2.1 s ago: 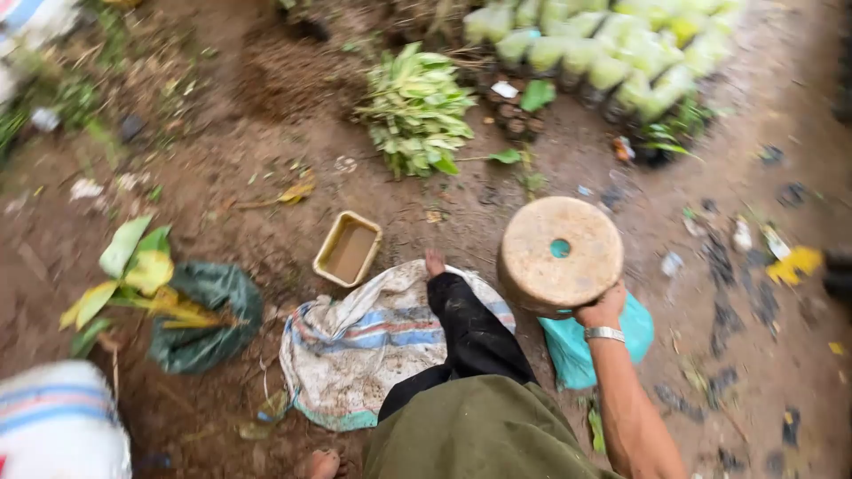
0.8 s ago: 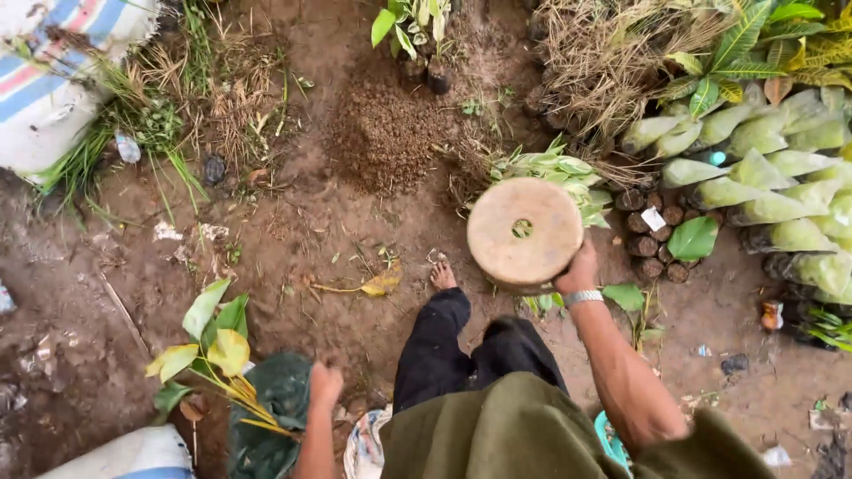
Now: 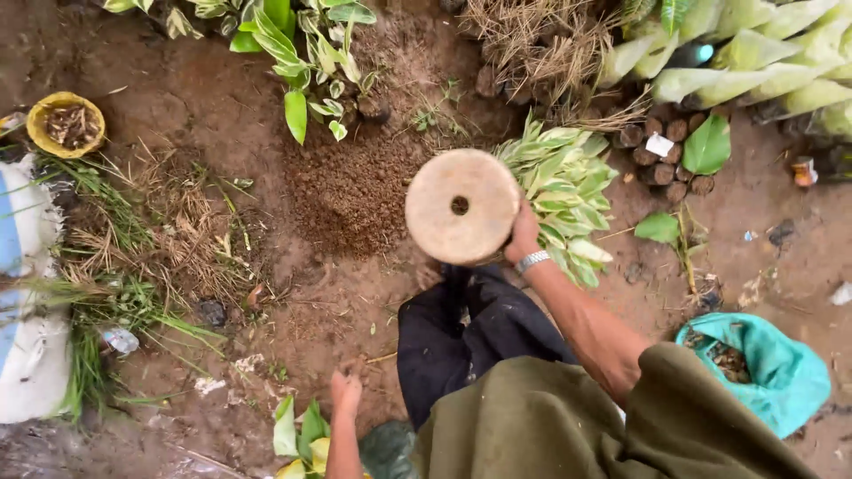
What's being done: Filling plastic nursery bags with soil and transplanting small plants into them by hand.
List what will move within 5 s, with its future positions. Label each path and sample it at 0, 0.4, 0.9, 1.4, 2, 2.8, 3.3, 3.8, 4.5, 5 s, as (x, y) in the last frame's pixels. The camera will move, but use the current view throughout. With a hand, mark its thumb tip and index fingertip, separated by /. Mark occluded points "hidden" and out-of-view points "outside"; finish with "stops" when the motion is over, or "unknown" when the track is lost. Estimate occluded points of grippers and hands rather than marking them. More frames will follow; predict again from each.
beige upturned plastic pot stool: (462, 208) (360, 235) (337, 224) (365, 223) (389, 235) (430, 209) (432, 213) (454, 226) (446, 230) (446, 230)
bunch of variegated seedlings: (556, 193) (556, 193) (556, 193) (556, 193) (533, 180) (552, 221) stops
handful of green weeds: hidden hidden (434, 114) (434, 114) (434, 114) (434, 114) (434, 114) (434, 114) (441, 84) (425, 91)
left hand: (363, 356)/(361, 354) (308, 297)/(307, 281) (307, 260)/(288, 277) (340, 247)/(337, 247) (373, 251)/(355, 244) (410, 222)/(401, 221) (414, 226)/(401, 213) (433, 236)/(425, 226) (434, 133)/(432, 105) (411, 96)/(410, 95)
right hand: (519, 184)/(499, 190) (412, 207)/(401, 219) (368, 186)/(372, 202) (430, 158)/(442, 170) (474, 165)/(492, 160) (470, 204)/(470, 205) (496, 185)/(517, 174) (449, 143)/(456, 107) (469, 91)/(457, 74) (442, 79)/(443, 52)

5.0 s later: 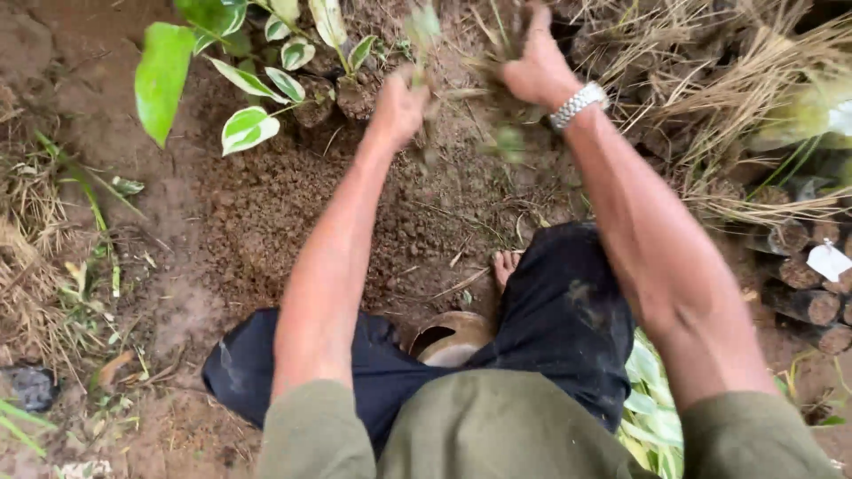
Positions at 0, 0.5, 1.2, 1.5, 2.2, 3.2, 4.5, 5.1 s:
handful of green weeds: (466, 87) (290, 205) (155, 344) outside hidden hidden hidden hidden
black plastic nursery bag: hidden hidden hidden hidden outside outside (443, 86) (439, 90)
tuft of dry grass: hidden hidden hidden hidden hidden hidden (501, 89) (518, 50)
left hand: (434, 93)/(431, 94) (266, 143)/(241, 103) (160, 326)/(138, 281) unknown
right hand: (506, 71)/(520, 15) (312, 199)/(293, 173) (317, 287)/(293, 239) (516, 171)/(513, 135) (505, 95)/(519, 71) outside (472, 104)/(471, 99) (468, 79)/(469, 75)

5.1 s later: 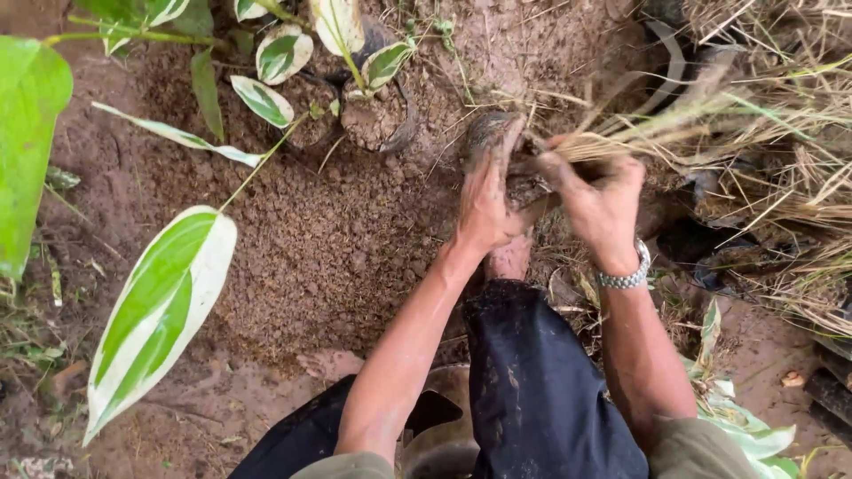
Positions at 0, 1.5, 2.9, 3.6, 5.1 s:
black plastic nursery bag: (495, 144) (531, 143) (504, 149) stops
handful of soil: hidden hidden hidden (281, 241) (474, 226)
left hand: (541, 196)/(516, 130) (495, 162)/(474, 171) (337, 200)/(328, 187) (268, 271)/(247, 268) (419, 16)/outside
right hand: (546, 153)/(550, 145) (567, 162)/(564, 187) (453, 207)/(438, 186) (334, 223)/(329, 200) (479, 199)/(500, 203)

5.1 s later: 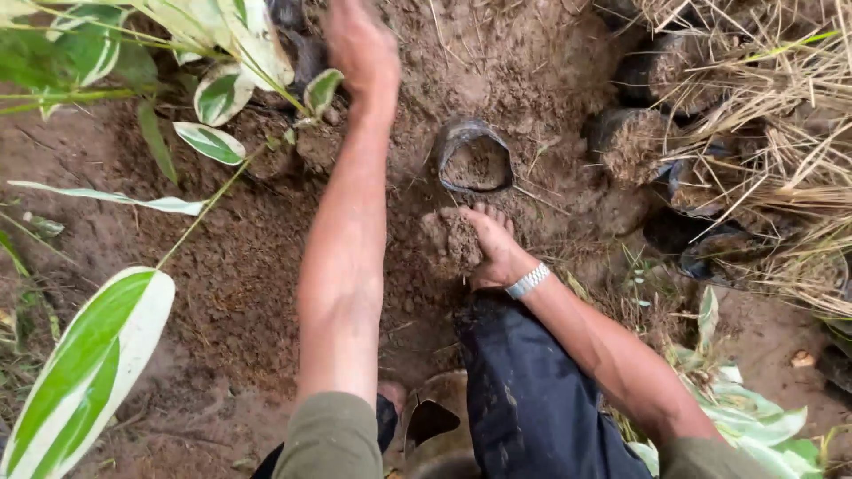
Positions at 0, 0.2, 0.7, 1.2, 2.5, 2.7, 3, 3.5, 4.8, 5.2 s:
handful of soil: (451, 241) (453, 249) (470, 238) (531, 213) (467, 169) hidden hidden hidden hidden hidden
handful of soil: hidden hidden hidden hidden hidden hidden hidden hidden (437, 232) (491, 183)
left hand: (374, 37)/(371, 4) (396, 62)/(379, 19) (359, 119)/(376, 91) (66, 374)/(94, 350) (440, 176)/(447, 142) (437, 181)/(439, 152) (443, 179)/(441, 188) (444, 179)/(434, 185) (399, 233)/(388, 208) (461, 203)/(461, 197)
right hand: (451, 215)/(478, 214) (446, 217)/(476, 208) (477, 206)/(460, 211) (556, 173)/(524, 171) (481, 178)/(469, 165) (488, 171)/(501, 163) (489, 173)/(497, 192) (477, 164)/(494, 138) (429, 203)/(418, 210) (533, 173)/(499, 181)

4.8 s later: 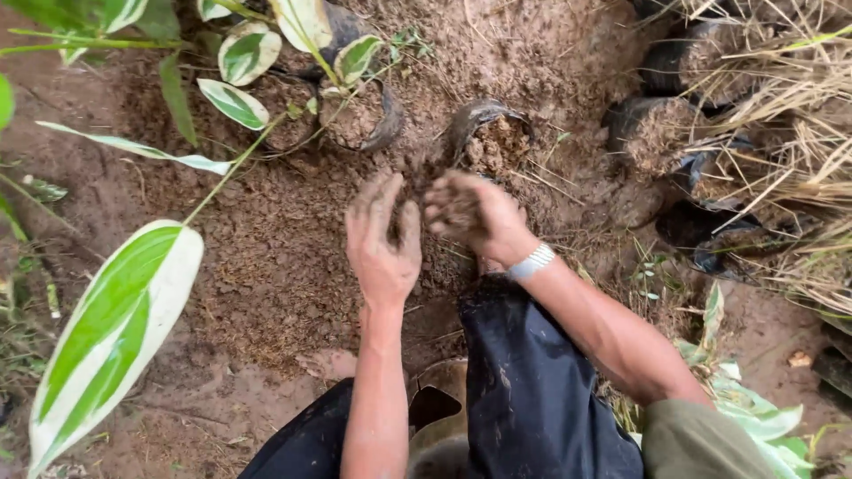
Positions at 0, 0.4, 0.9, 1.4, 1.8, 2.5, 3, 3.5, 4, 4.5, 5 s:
black plastic nursery bag: (651, 134) (651, 134) (651, 134) (651, 134) (631, 134) (630, 159) (637, 153) (638, 150) (624, 145) stops
tuft of dry grass: hidden hidden hidden hidden (724, 94) (722, 126) (795, 128) (784, 150) (349, 86) hidden hidden
handful of soil: (455, 210) (520, 157) (491, 152) hidden hidden hidden hidden hidden hidden hidden hidden
left hand: (420, 207)/(409, 180) (481, 181)/(482, 175) (517, 191)/(477, 129) (551, 159)/(538, 100) (549, 206)/(549, 187) (592, 182)/(637, 107) (580, 172)/(640, 107) (629, 196)/(631, 108) (515, 184)/(532, 153) (492, 212)/(498, 198) (611, 165)/(587, 168)
right hand: (449, 180)/(437, 186) (566, 148)/(528, 155) (521, 134)/(521, 127) (624, 152)/(698, 152) (591, 132)/(696, 131) (646, 150)/(653, 145) (710, 146)/(717, 147) (690, 158)/(696, 156) (646, 167)/(665, 152) (658, 167)/(661, 162) (818, 172)/(819, 174)

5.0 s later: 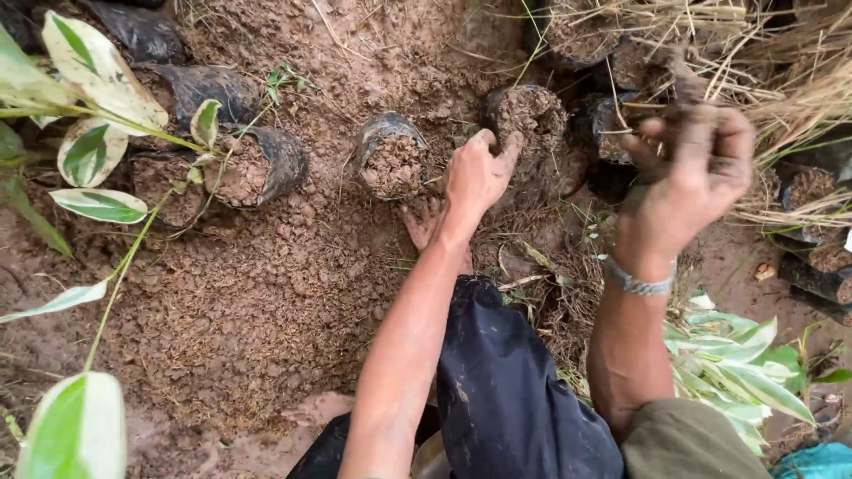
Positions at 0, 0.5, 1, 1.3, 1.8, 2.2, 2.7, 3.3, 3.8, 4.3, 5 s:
black plastic nursery bag: (391, 157) (391, 157) (391, 157) (391, 157) (391, 157) (391, 157) (391, 157) (340, 148) (319, 151) stops
black plastic nursery bag: (524, 122) (520, 119) (520, 132) (506, 128) (509, 128) (508, 123) (497, 115) (399, 100) (391, 134) stops
left hand: (517, 141)/(499, 148) (509, 136)/(500, 149) (503, 145)/(487, 142) (494, 126)/(474, 125) (485, 141)/(476, 147) (449, 154)/(449, 126) (428, 210)/(389, 181) (370, 170)/(322, 123) (370, 205)/(350, 195) (411, 186)/(370, 181) (432, 199)/(428, 158)
right hand: (670, 113)/(672, 115) (551, 131)/(554, 142) (555, 141)/(550, 157) (538, 130)/(545, 150) (550, 131)/(552, 150) (555, 149)/(555, 134) (469, 139)/(537, 83) (381, 130)/(416, 77) (426, 135)/(440, 86) (433, 124)/(434, 96) (482, 186)/(479, 170)

